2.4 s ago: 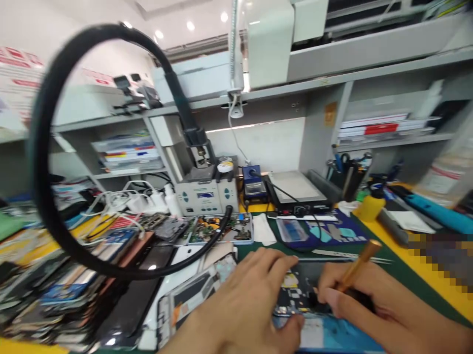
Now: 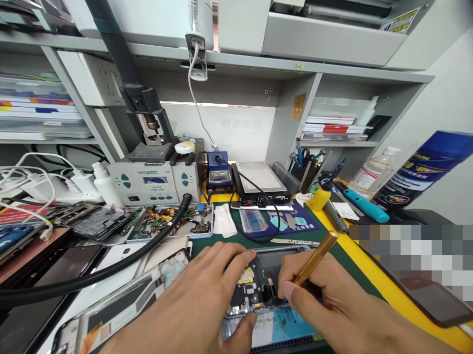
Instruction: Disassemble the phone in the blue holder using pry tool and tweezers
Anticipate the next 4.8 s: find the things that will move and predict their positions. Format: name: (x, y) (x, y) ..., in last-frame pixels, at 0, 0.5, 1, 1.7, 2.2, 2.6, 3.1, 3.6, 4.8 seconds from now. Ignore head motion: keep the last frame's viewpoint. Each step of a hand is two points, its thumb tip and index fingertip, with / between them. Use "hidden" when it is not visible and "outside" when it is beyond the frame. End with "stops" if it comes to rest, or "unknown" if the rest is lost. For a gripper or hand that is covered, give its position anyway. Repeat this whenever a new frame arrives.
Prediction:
gold-handled pry knife: (310, 266) (315, 266) (317, 267) (314, 271) (316, 269) (317, 272) (318, 274) (317, 278) (309, 273)
left hand: (239, 312)/(255, 257) (242, 311)/(257, 260) (239, 311)/(255, 256) (240, 318)/(249, 246) (240, 316)/(251, 251) stops
right hand: (286, 282)/(297, 306) (288, 281)/(299, 304) (286, 286)/(298, 311) (287, 281)/(293, 305) (285, 277)/(293, 309) (287, 280)/(285, 305) (287, 283)/(281, 311) (284, 287)/(276, 309) (275, 288)/(275, 311)

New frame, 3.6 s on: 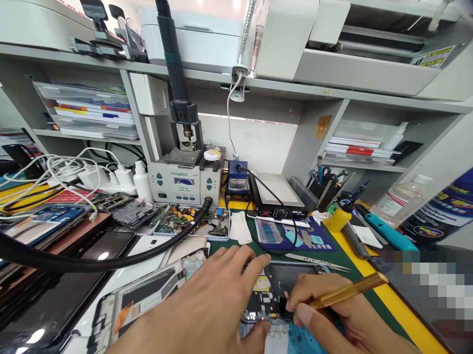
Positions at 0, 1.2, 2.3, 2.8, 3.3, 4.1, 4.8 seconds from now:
gold-handled pry knife: (338, 296) (331, 291) hidden hidden hidden (337, 281) (337, 278)
opened phone with exposed circuit board: (282, 292) (281, 292) (282, 286) (283, 275) (280, 290) (286, 291) (285, 291)
left hand: (258, 324)/(269, 262) (262, 322)/(270, 263) (263, 315)/(270, 262) (263, 291)/(269, 261) (265, 327)/(268, 261) (260, 322)/(268, 263) (259, 319)/(268, 264)
right hand: (304, 300)/(295, 320) (294, 299)/(293, 323) unknown

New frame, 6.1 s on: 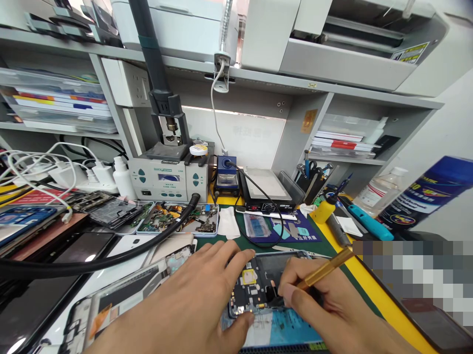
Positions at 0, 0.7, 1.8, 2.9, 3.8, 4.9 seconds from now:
gold-handled pry knife: (317, 275) (318, 280) (316, 280) (317, 276) (317, 244) (310, 249)
left hand: (241, 312)/(254, 255) (243, 314)/(255, 257) (244, 310)/(255, 262) (246, 310)/(255, 259) (248, 311)/(258, 256) (239, 294)/(265, 248)
right hand: (286, 280)/(296, 308) (284, 285)/(280, 305) (283, 287)/(276, 301) (282, 278)/(288, 307) (290, 252)/(293, 269) (289, 266)/(292, 275)

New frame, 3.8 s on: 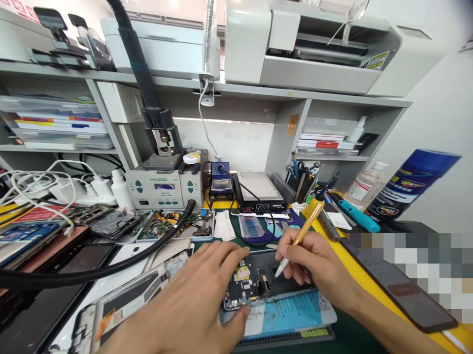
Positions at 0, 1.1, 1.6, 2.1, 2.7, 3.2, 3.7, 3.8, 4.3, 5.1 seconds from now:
gold-handled pry knife: (300, 237) (295, 243) (288, 241) (295, 238) (298, 251) (298, 264) (300, 261) (300, 263) (302, 270) (319, 306)
left hand: (241, 303)/(250, 254) (235, 291)/(256, 246) unknown
right hand: (276, 246)/(281, 262) (276, 259)/(279, 267) (265, 258)/(278, 279) (266, 253)/(276, 270) (268, 262)/(290, 293) (262, 277)/(277, 302) (265, 274)/(283, 301) (267, 273)/(286, 300) (269, 281)/(282, 306) (279, 301)/(280, 323)

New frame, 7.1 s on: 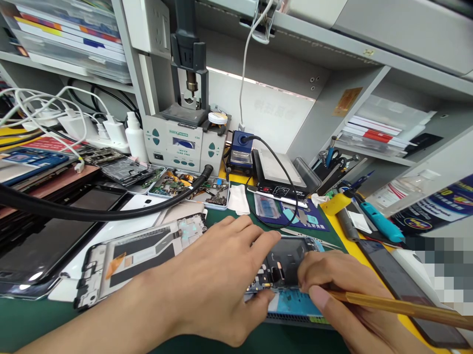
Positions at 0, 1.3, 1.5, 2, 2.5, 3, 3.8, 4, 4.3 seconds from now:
gold-handled pry knife: (378, 304) (372, 296) (376, 296) (372, 301) (376, 302) (370, 290) (370, 296) (366, 293) (366, 295)

